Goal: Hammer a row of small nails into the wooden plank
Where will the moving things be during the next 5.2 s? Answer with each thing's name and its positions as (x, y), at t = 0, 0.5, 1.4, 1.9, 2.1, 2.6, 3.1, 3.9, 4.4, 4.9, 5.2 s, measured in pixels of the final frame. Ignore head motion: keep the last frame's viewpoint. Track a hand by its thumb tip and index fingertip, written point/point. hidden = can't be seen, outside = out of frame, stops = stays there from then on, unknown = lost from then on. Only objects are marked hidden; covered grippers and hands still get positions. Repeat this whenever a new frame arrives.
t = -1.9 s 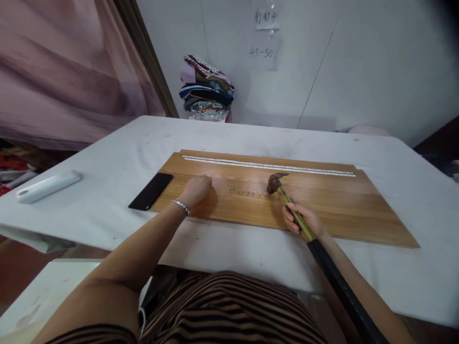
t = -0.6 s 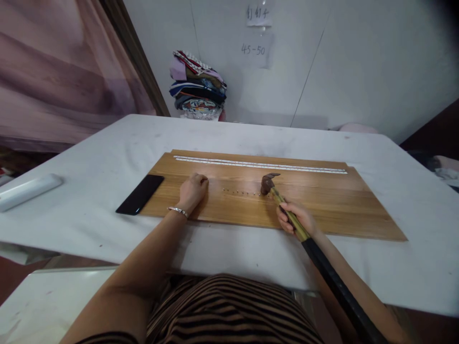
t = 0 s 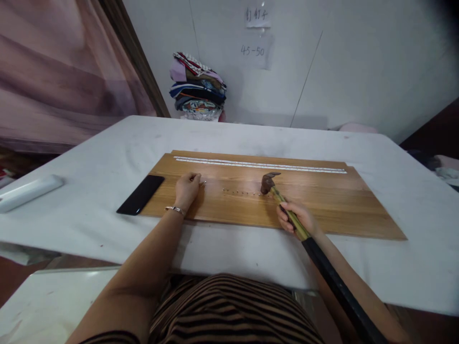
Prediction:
left hand: (199, 176)/(201, 178) (199, 176)/(201, 178) (199, 176)/(201, 179) (200, 177)/(202, 179) (200, 177)/(202, 179) (201, 177)/(203, 180) (198, 179)/(198, 180) (200, 183)/(201, 184) (201, 182)/(201, 183) (200, 182)/(200, 185) (217, 190)/(216, 195)

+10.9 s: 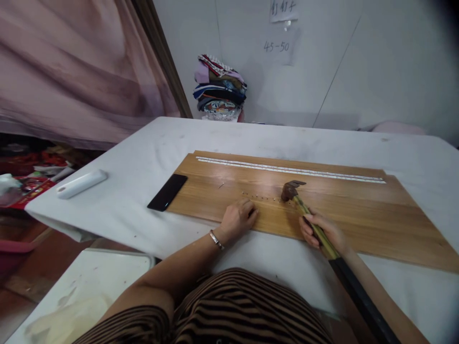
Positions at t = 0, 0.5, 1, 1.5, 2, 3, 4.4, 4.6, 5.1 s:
claw hammer with yellow and black handle: (336, 261) (336, 261) (337, 261) (339, 263) (337, 260) (339, 261) (344, 258) stops
small metal nail: (222, 184) (222, 184) (222, 184) hidden hidden hidden (290, 196) (291, 197) (289, 201)
left hand: (256, 211)/(253, 215) (254, 210)/(252, 214) (255, 210)/(252, 215) (222, 186)/(223, 186) (219, 183)/(219, 185) (220, 187)/(220, 185) (287, 198)/(287, 202) (289, 199)/(289, 203) (287, 201)/(284, 203)
right hand: (304, 215)/(303, 217) (304, 215)/(302, 218) (305, 214)/(303, 217) (307, 215)/(307, 220) (305, 214)/(303, 215) (306, 215)/(302, 213) (322, 209)/(310, 201) (321, 208)/(310, 201) (318, 209)/(307, 202)

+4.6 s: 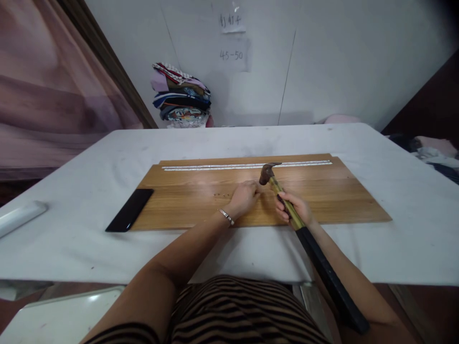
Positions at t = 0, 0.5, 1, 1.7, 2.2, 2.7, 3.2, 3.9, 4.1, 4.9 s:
claw hammer with yellow and black handle: (302, 231) (302, 232) (307, 241) (304, 236) stops
left hand: (258, 193)/(259, 196) (255, 194)/(254, 197) (249, 214)/(249, 215) stops
right hand: (279, 193)/(272, 190) (277, 195)/(270, 191) (278, 201)/(272, 199) (277, 201)/(274, 200) (278, 200)/(277, 201) stops

